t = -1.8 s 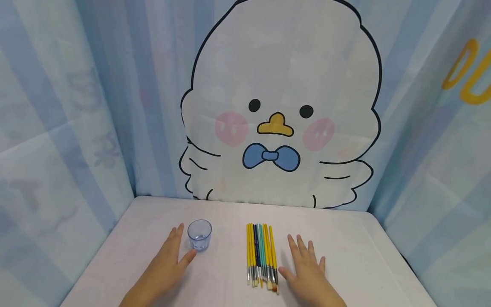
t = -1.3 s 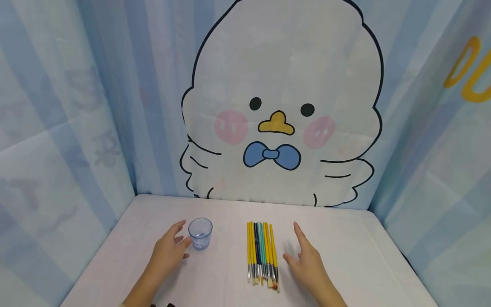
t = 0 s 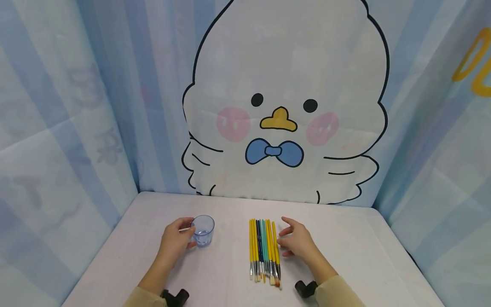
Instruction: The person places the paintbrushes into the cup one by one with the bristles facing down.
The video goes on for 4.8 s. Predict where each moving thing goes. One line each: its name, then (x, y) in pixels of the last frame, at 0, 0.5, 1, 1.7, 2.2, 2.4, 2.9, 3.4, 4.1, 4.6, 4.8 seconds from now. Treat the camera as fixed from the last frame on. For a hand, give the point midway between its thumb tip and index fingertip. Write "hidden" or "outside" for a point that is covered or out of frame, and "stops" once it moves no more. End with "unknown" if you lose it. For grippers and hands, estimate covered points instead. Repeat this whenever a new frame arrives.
yellow paintbrush with narrow pale bristles: (277, 252) (277, 252) (279, 253) (281, 254) (276, 240) (272, 236) (257, 223) (248, 213) (227, 203) (216, 198) (211, 200)
right hand: (280, 227) (277, 232) (278, 235) (278, 235) (276, 223) (272, 217) (259, 204) (254, 193) (234, 184) (225, 180) (218, 182)

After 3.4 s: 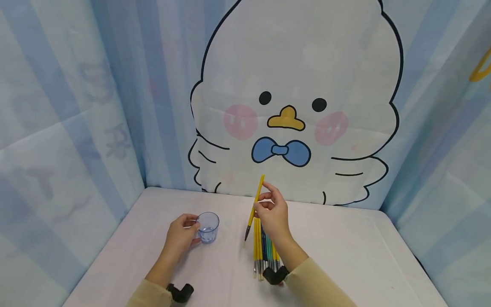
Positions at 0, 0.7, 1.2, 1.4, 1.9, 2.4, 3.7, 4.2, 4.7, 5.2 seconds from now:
yellow paintbrush with narrow pale bristles: (253, 211) (232, 201) (221, 196) (217, 198) (209, 208) (206, 212) (198, 206) stops
right hand: (259, 192) (240, 183) (231, 178) (224, 180) (212, 192) (207, 196) (223, 196) (236, 201) (250, 204) (262, 207)

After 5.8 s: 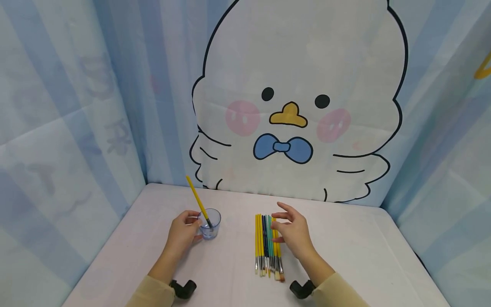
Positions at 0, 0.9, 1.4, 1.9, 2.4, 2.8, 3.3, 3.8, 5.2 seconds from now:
yellow paintbrush with brown bristles: (278, 246) (278, 246) (278, 246) (279, 246) (281, 246) (279, 242) (270, 235) (259, 226) (236, 195)
right hand: (276, 211) (281, 223) (278, 228) (278, 231) (280, 230) (279, 226) (272, 217) (265, 208) (245, 181)

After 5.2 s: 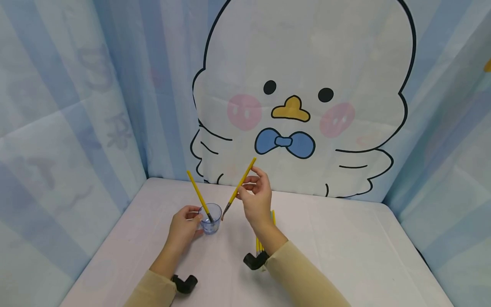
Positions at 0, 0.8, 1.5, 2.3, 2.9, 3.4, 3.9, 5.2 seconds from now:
yellow paintbrush with brown bristles: (237, 190) (223, 195) (213, 198) (203, 197) stops
right hand: (246, 176) (228, 180) (219, 187) (226, 191) (242, 192) (253, 199) (265, 203) (281, 216)

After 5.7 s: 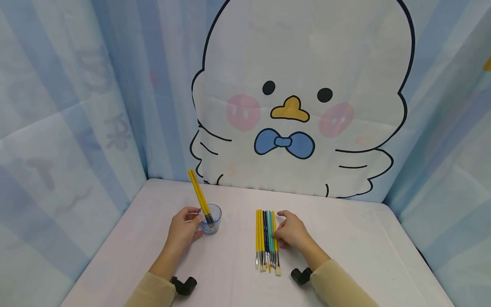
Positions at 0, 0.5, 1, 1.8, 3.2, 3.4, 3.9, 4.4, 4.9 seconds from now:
yellow paintbrush with wide pale bristles: (275, 242) (279, 243) (279, 243) (276, 235) (248, 209) (245, 204) (237, 195) (229, 191) (223, 197)
right hand: (276, 223) (278, 226) (278, 225) (276, 219) (256, 192) (253, 189) (246, 180) (239, 178) (228, 184)

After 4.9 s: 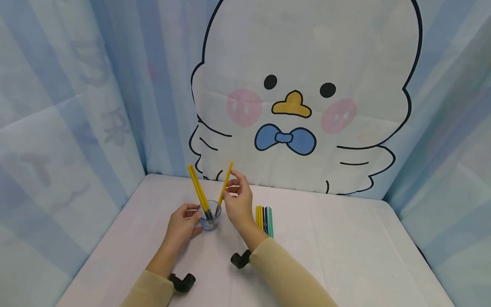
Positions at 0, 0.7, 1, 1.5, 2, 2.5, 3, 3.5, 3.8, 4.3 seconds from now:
yellow paintbrush with wide pale bristles: (222, 194) (207, 194) stops
right hand: (228, 180) (217, 188) (220, 190) (229, 191) (242, 194) (257, 199) (266, 204) (274, 210) (275, 214) (274, 220)

